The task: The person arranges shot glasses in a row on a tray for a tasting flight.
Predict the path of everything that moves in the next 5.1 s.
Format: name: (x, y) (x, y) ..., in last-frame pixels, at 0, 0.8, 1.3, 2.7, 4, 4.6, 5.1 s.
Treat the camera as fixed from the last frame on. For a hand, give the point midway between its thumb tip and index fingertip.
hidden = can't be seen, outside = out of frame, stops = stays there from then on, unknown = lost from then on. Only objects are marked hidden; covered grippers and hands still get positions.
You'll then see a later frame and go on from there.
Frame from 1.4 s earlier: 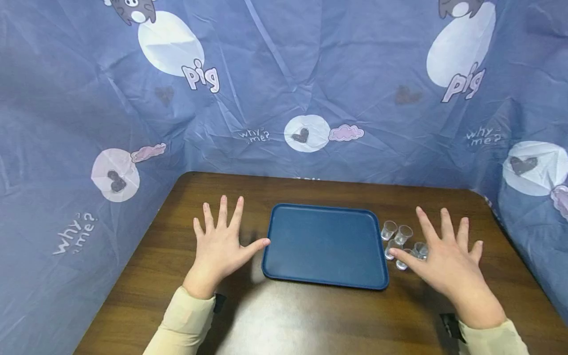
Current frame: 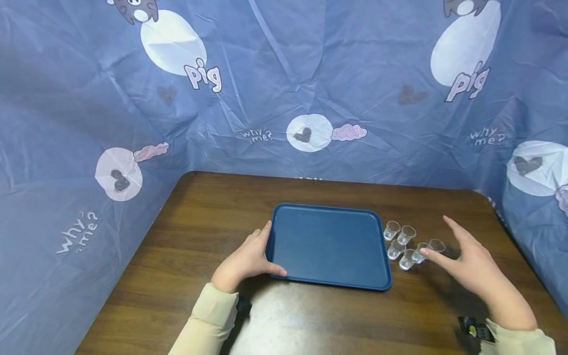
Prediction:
clear shot glass: (435, 248) (435, 248) (434, 247) (442, 241) (401, 222) (358, 224) (329, 227)
right hand: (424, 228) (427, 243) (422, 245) (431, 241) (389, 222) (351, 225) (323, 227)

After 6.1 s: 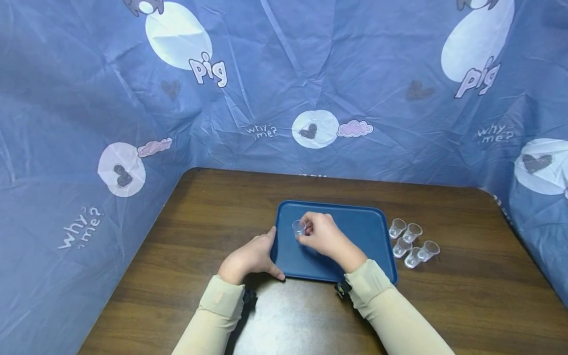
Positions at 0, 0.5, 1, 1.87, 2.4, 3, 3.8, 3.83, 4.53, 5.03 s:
right hand: (295, 230) (289, 230) (288, 231) (318, 222) (359, 217) (406, 221) (430, 231) (430, 232) (421, 248) (417, 249)

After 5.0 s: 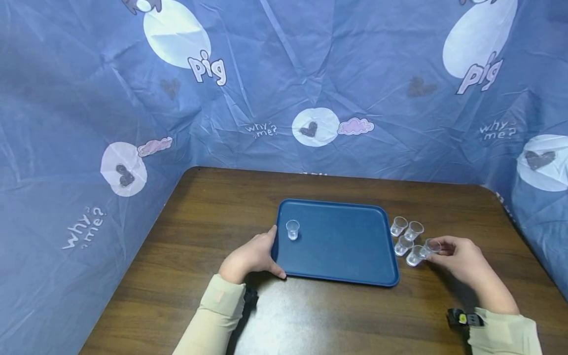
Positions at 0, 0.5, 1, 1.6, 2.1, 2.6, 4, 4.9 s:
clear shot glass: (430, 248) (433, 247) (439, 240) (424, 233) (395, 228) (362, 226) (316, 231) (310, 231)
right hand: (418, 247) (421, 246) (426, 238) (411, 230) (384, 227) (355, 225) (310, 230) (303, 230)

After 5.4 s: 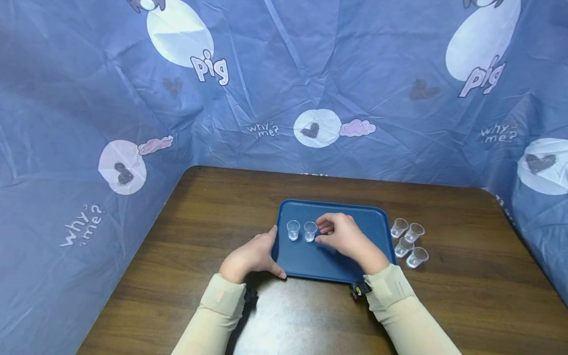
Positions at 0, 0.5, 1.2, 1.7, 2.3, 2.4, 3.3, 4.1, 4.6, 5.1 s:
right hand: (311, 228) (332, 222) (368, 221) (395, 228) (411, 236) (413, 238) (406, 253) (410, 254) (413, 249) (405, 244)

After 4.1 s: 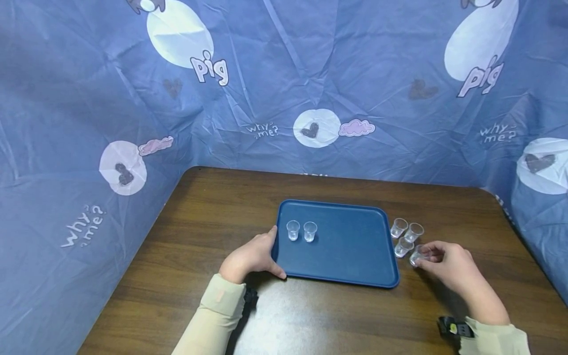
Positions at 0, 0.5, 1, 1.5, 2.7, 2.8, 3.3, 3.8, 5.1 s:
clear shot glass: (418, 256) (423, 251) (418, 246) (397, 243) (339, 235) (336, 235) (331, 234) stops
right hand: (409, 254) (412, 249) (405, 243) (385, 240) (332, 234) (329, 234) (324, 233) (322, 233) (354, 228)

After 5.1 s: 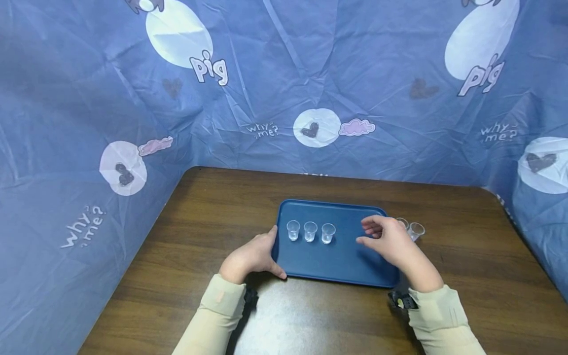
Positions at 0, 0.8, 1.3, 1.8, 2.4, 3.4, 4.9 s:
clear shot glass: (403, 247) (403, 247) (403, 247) (403, 247) (403, 247) (406, 246) (350, 235)
right hand: (353, 227) (389, 229) (397, 234) (397, 241) (395, 244) (394, 243) (342, 235)

